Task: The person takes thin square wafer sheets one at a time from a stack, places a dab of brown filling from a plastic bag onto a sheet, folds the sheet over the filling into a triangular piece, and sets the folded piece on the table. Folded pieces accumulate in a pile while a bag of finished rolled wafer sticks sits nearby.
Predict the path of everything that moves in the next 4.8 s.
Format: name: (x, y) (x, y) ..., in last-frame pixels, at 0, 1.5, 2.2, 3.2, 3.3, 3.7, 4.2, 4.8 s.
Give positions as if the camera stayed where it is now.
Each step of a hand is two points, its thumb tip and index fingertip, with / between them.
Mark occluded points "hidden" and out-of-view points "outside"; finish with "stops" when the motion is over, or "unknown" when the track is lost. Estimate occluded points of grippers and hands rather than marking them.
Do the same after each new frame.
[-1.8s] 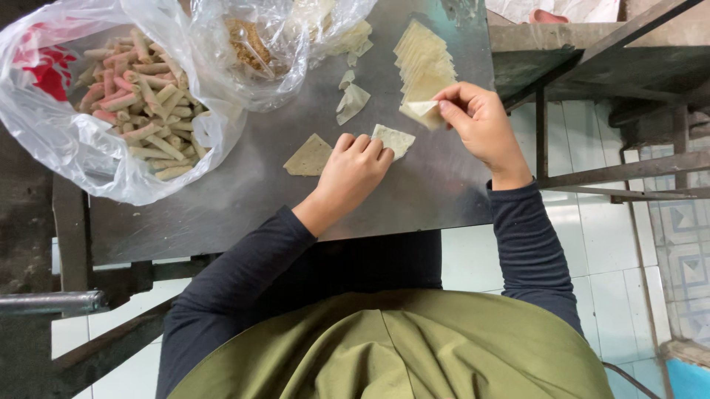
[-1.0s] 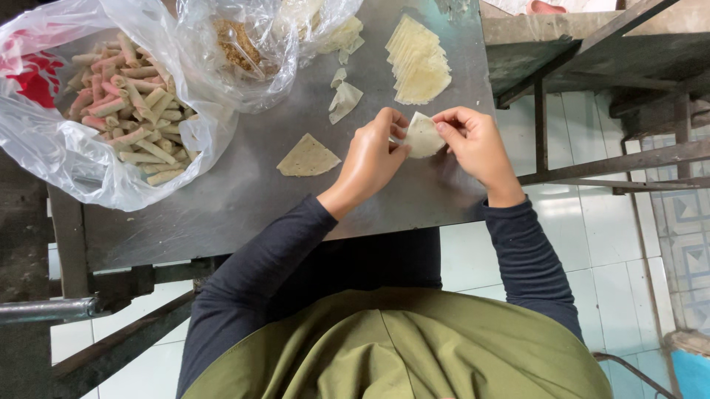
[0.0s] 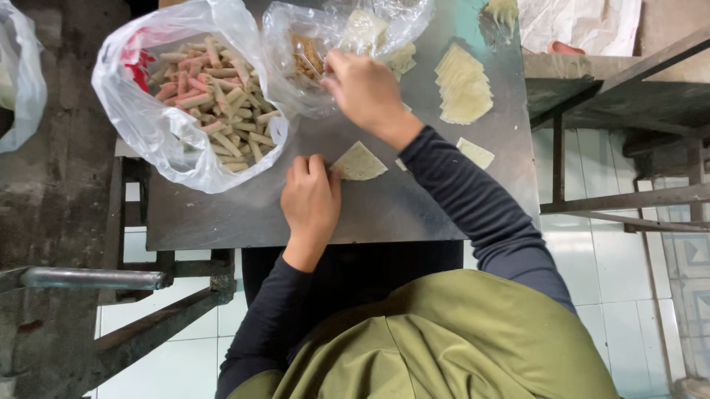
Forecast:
small clear plastic spoon: (313, 67) (365, 83) (381, 164) (374, 84) (346, 69) (311, 73) stops
left hand: (338, 170)/(323, 167) (338, 170)/(332, 159) (331, 169)/(326, 157) (336, 169)/(336, 155) (345, 168)/(340, 155) (351, 168)/(344, 165) (353, 170)/(349, 166) (350, 181)/(352, 174)
right hand: (324, 80)/(332, 70) (405, 100)/(397, 91) (418, 169)/(405, 161) (401, 100)/(401, 93) (357, 78)/(364, 65) (386, 165)/(389, 154) (385, 170)/(388, 164) (367, 177)/(368, 160)

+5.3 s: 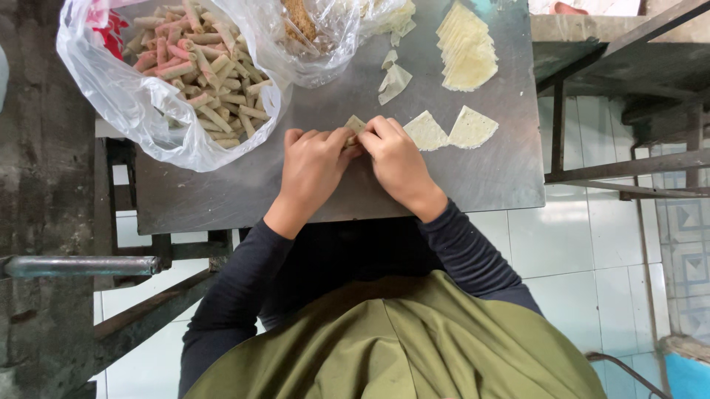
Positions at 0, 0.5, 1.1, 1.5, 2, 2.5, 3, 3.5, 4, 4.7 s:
pale triangular wafer sheet: (354, 132) (357, 134) (354, 128) (354, 126) (355, 124) (352, 107) (340, 74) hidden hidden hidden
pale triangular wafer sheet: (426, 132) (426, 132) (426, 132) (426, 132) (426, 132) (426, 132) (413, 116) (359, 131) (365, 130) (357, 139)
small clear plastic spoon: (302, 37) (302, 37) (302, 37) (302, 37) (302, 37) (302, 37) (302, 37) (302, 37) (310, 25) (314, 22)
left hand: (352, 146)/(347, 145) (345, 136)/(342, 134) (351, 131)/(340, 121) (345, 131)/(342, 131) (349, 128)/(346, 124) (344, 93)/(342, 86) (323, 91)/(315, 80) (315, 130)/(316, 116) (349, 127)/(341, 121) (342, 138)/(327, 120)
right hand: (366, 144)/(357, 136) (362, 135)/(363, 127) (359, 127)/(367, 122) (363, 130)/(366, 124) (364, 126)/(365, 121) (376, 83)/(380, 82) (413, 119)/(414, 117) (343, 33)/(349, 31) (320, 29)/(322, 18) (321, 19)/(321, 13)

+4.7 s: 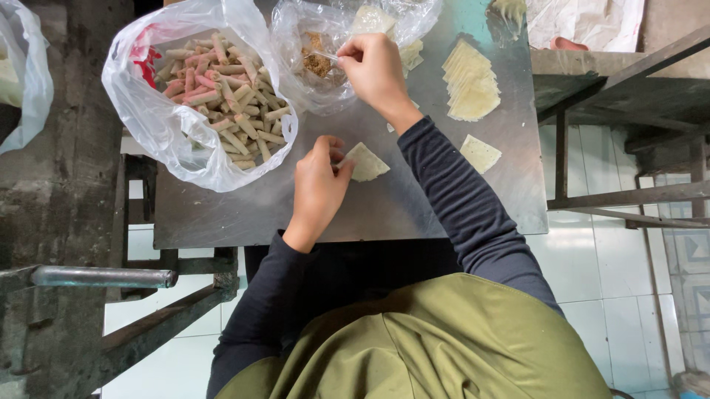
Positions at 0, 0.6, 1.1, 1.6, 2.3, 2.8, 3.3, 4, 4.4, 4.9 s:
small clear plastic spoon: (328, 55) (377, 131) (385, 165) (395, 174) (348, 83) stops
left hand: (351, 162)/(338, 144) (342, 172)/(335, 156) (339, 167)/(332, 155) (344, 173)/(334, 157) (344, 167)/(345, 155) (352, 173)/(347, 168) (347, 180)/(352, 174) (352, 164)/(348, 167) (350, 160)/(351, 157) (357, 163)/(347, 157)
right hand: (335, 52)/(335, 48) (413, 140)/(408, 135) (417, 170)/(410, 164) (442, 189)/(426, 180) (368, 105)/(371, 90) (385, 171)/(389, 168) (367, 179)/(363, 167) (360, 174)/(362, 167) (364, 161)/(367, 154) (361, 157)/(371, 152)

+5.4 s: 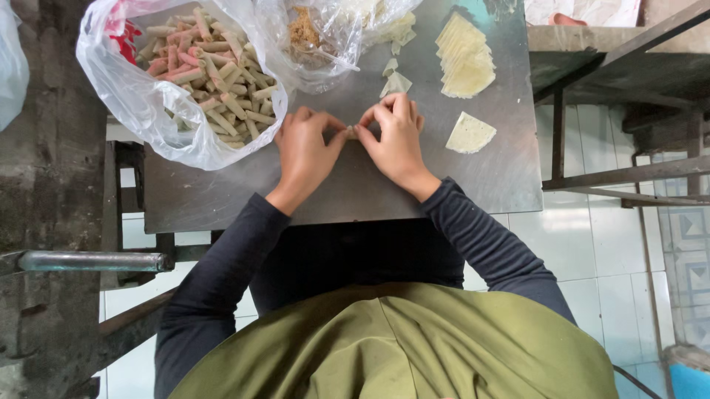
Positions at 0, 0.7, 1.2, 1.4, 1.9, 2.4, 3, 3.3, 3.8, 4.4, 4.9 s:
pale triangular wafer sheet: (352, 132) (349, 118) (353, 101) (211, 38) hidden hidden hidden hidden hidden hidden hidden
pale triangular wafer sheet: (469, 134) (469, 134) (464, 132) (465, 131) (376, 143) (380, 149) (381, 149) (380, 149) (379, 150) (371, 152) (372, 151)
small clear plastic spoon: (333, 58) (333, 58) (333, 58) (333, 58) (333, 58) (332, 56) (322, 36) (310, 31) (335, 35) (387, 152) (398, 157)
left hand: (344, 136)/(340, 132) (342, 104)/(337, 104) (350, 109)/(336, 112) (221, 53)/(190, 55) (357, 138)/(354, 131) (361, 157)/(354, 158) (358, 158)/(357, 156) (367, 153)/(356, 145) (360, 158)/(353, 148) (346, 158)/(341, 144) (348, 154)/(344, 143)
right hand: (356, 129)/(363, 126) (380, 95)/(387, 93) (460, 146)/(464, 143) (459, 149)/(465, 141) (386, 148)/(387, 145) (339, 62)/(349, 46) (340, 30)/(338, 28) (312, 24)/(312, 22) (359, 37)/(351, 35) (416, 156)/(405, 149) (437, 164)/(420, 160)

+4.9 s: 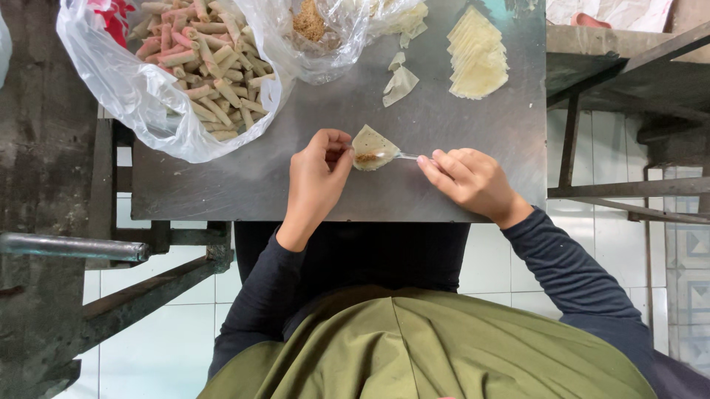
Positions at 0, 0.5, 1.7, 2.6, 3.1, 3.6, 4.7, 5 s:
pale triangular wafer sheet: (373, 149) (375, 149) (369, 142) (368, 137) (368, 134) (369, 133) outside hidden
small clear plastic spoon: (399, 156) (328, 30) (318, 25) stops
left hand: (348, 150)/(344, 138) (355, 156)/(354, 143) (357, 166)/(363, 158) (364, 145)/(355, 146) (361, 137)/(356, 137) (358, 133)/(357, 134) (186, 30)/(178, 35) (369, 87)/(375, 85)
right hand: (439, 167)/(422, 161) (348, 29)/(352, 8) (379, 167)/(373, 149) (375, 146)/(384, 144) (376, 137)/(382, 133) (378, 135)/(381, 132) (486, 76)/(491, 66) (463, 95)/(466, 87)

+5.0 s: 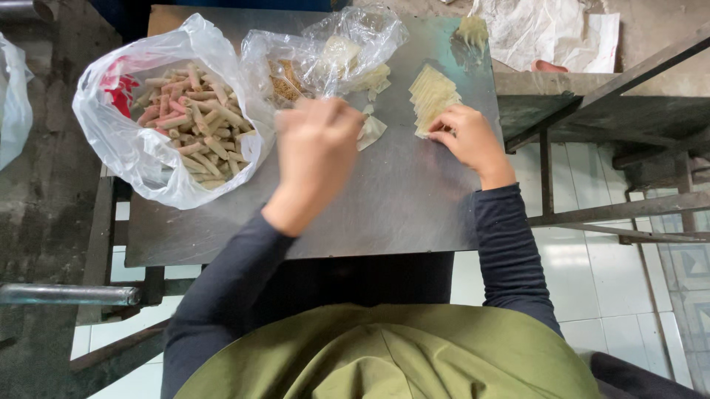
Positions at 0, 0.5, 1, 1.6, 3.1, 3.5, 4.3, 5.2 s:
small clear plastic spoon: (290, 84) (290, 84) (290, 84) (290, 84) (290, 84) (290, 84) (298, 82) (326, 81)
pale triangular wafer sheet: hidden hidden hidden hidden (341, 176) (326, 185) stops
pale triangular wafer sheet: hidden hidden hidden (450, 91) (383, 160) (389, 167) stops
left hand: (343, 135)/(348, 133) (410, 132)/(414, 124) (421, 122)/(420, 117) (413, 111)/(419, 119) (320, 181)/(336, 167) (307, 188)/(307, 172) (306, 192)/(298, 181) (302, 192)/(298, 189)
right hand: (431, 137)/(433, 130) (433, 138)/(431, 128) (427, 133)/(430, 121) (449, 95)/(451, 94) (395, 170)/(396, 164) (345, 185)/(351, 175) (311, 87)/(311, 82) (359, 88)/(351, 83)

